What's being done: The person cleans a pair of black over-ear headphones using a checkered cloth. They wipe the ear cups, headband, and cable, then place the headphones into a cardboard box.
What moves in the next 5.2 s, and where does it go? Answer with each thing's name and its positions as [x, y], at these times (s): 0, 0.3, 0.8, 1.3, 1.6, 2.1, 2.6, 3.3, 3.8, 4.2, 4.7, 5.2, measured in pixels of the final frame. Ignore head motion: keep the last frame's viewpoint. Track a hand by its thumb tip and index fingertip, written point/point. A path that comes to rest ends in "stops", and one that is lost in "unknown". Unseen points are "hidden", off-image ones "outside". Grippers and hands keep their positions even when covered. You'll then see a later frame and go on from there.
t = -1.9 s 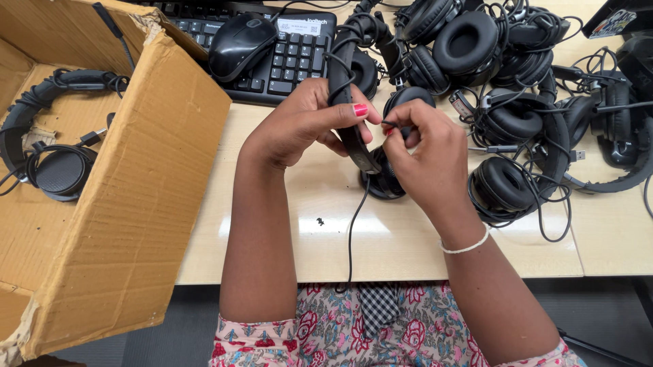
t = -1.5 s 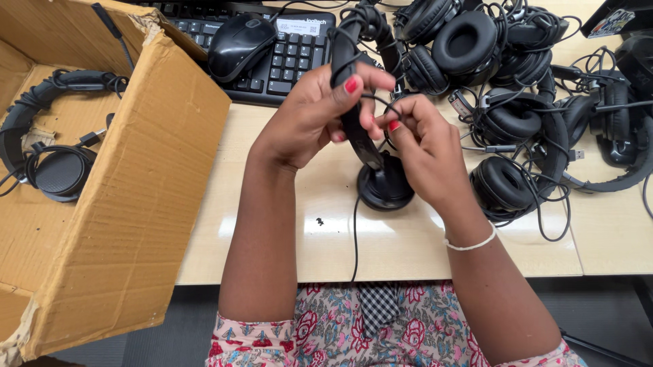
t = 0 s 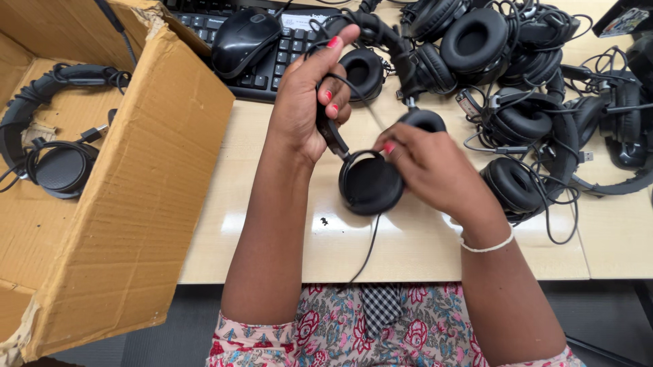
black over-ear headphones: [372, 112] [364, 100] [370, 97] [375, 93] [381, 90] [389, 89] [398, 94] [402, 94] [391, 100] [390, 101] [388, 108] [384, 115]
left hand: [334, 42]/[356, 32] [323, 40]/[340, 29] [336, 46]/[349, 27] [364, 53]/[360, 29] [392, 103]/[358, 57] [382, 127]/[379, 43] [371, 128]/[372, 74] [365, 87]/[364, 92] [381, 97]/[393, 86] [380, 84]/[386, 88] [372, 80]/[383, 87] [369, 84]/[384, 89]
right hand: [390, 148]/[385, 146] [392, 139]/[399, 156] [363, 162]/[372, 146] [360, 158]/[370, 154] [353, 161]/[366, 154] [372, 141]/[381, 138] [384, 132]/[395, 109] [390, 126]/[402, 108] [377, 139]/[387, 117] [404, 117]/[391, 114] [404, 125]/[411, 101] [401, 152]/[388, 138]

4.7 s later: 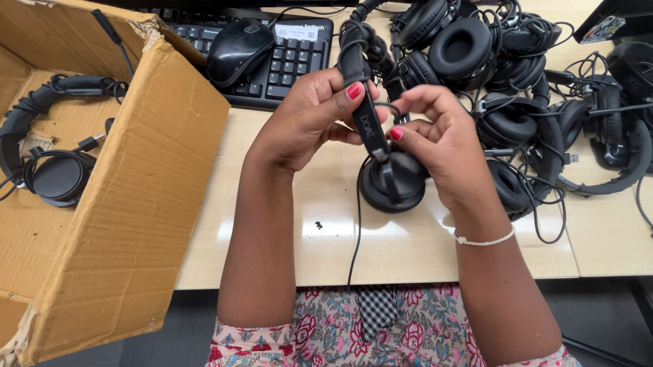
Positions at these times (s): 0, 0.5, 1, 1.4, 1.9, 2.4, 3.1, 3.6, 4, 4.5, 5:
black over-ear headphones: [380, 114] [375, 120] [374, 120] [368, 99] [376, 85] [397, 87] [398, 93] [390, 95] [392, 96] [399, 95] [390, 102]
left hand: [363, 87]/[374, 94] [359, 91]/[375, 96] [342, 88]/[365, 89] [327, 59]/[344, 55] [361, 70]/[372, 64] [403, 133]/[399, 84] [387, 108]/[391, 87] [393, 102]/[381, 88] [380, 69]/[374, 94] [378, 105]/[384, 107] [377, 97]/[384, 104]
right hand: [396, 130]/[401, 107] [392, 156]/[380, 142] [412, 119]/[399, 122] [433, 106]/[423, 119] [378, 161]/[382, 161] [363, 156]/[373, 148] [385, 123]/[415, 103] [378, 134]/[398, 111] [379, 134]/[398, 115] [395, 125]/[405, 123] [385, 131]/[399, 128]

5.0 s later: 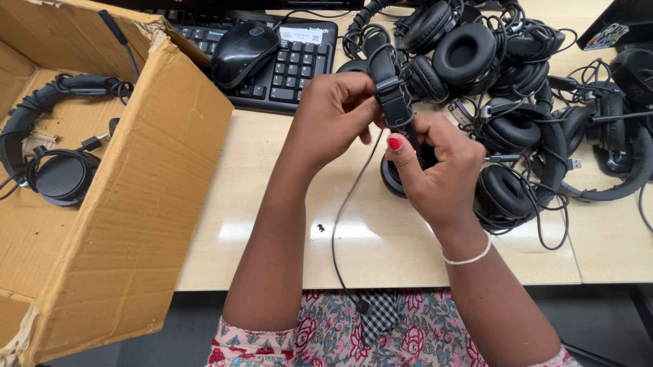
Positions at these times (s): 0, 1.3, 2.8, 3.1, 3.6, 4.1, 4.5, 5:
black over-ear headphones: [396, 104] [384, 116] [380, 108] [383, 105] [389, 98] [392, 98] [392, 97] [387, 101]
left hand: [382, 99]/[390, 106] [383, 105]/[381, 96] [385, 91]/[384, 78] [388, 89]/[390, 77] [391, 137]/[392, 61] [378, 134]/[393, 59] [370, 108]/[381, 96] [378, 126]/[404, 94]
right hand: [391, 133]/[405, 131] [390, 137]/[388, 128] [411, 172]/[403, 171] [356, 181]/[351, 174] [360, 165]/[365, 161] [387, 130]/[417, 100] [387, 131]/[411, 93] [395, 125]/[401, 98]

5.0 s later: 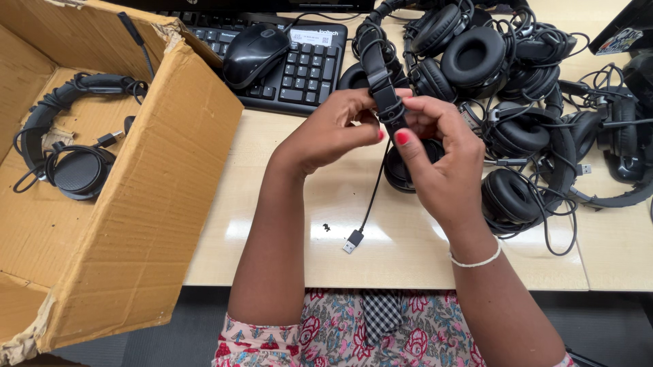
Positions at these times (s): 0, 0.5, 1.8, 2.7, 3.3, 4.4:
left hand: [383, 129]/[409, 97] [391, 123]/[403, 127] [382, 97]/[388, 94] [391, 148]/[407, 84] [385, 150]/[402, 75] [399, 126]/[397, 129]
right hand: [399, 128]/[405, 101] [403, 139]/[397, 128] [435, 164]/[427, 162] [418, 137]/[432, 134] [388, 134]/[415, 108] [393, 131]/[414, 115]

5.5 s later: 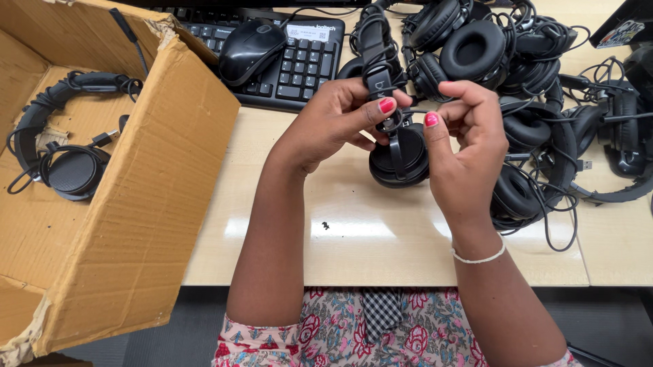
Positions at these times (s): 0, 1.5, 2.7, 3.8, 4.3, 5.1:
black over-ear headphones: [388, 97] [380, 93] [368, 88] [309, 72] [325, 102] [347, 112]
black-and-white checkered cloth: [380, 310] [380, 310] [380, 310] [380, 310] [380, 310] [375, 340]
left hand: [393, 103]/[404, 102] [367, 117]/[378, 99] [360, 74]/[357, 72] [231, 31]/[250, 49] [246, 48]/[259, 69] [262, 59]/[293, 81]
right hand: [425, 114]/[441, 94] [409, 124]/[414, 114] [369, 156]/[369, 121] [378, 146]/[375, 143] [407, 121]/[404, 114] [390, 324]/[361, 300]

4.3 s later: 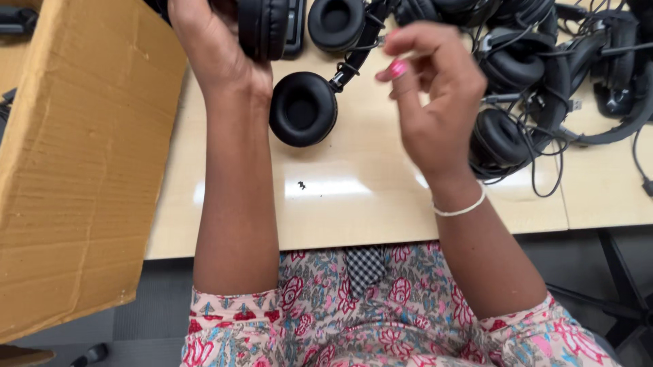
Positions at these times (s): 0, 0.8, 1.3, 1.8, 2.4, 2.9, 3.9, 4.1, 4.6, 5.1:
black over-ear headphones: [296, 36] [325, 48] [339, 24] [355, 44] [333, 10] [328, 9] outside outside outside outside
black-and-white checkered cloth: [364, 268] [361, 293] [458, 117] outside [367, 34] [423, 5] [415, 9] [416, 6] [410, 11] [302, 94]
left hand: outside outside/[252, 4] outside outside outside outside outside outside outside outside
right hand: [395, 54]/[392, 46] [375, 276]/[346, 256] [482, 119]/[510, 128] outside outside/[381, 1] outside [390, 21]/[373, 30] [389, 19]/[372, 27] [390, 23]/[371, 24] [361, 95]/[338, 63]

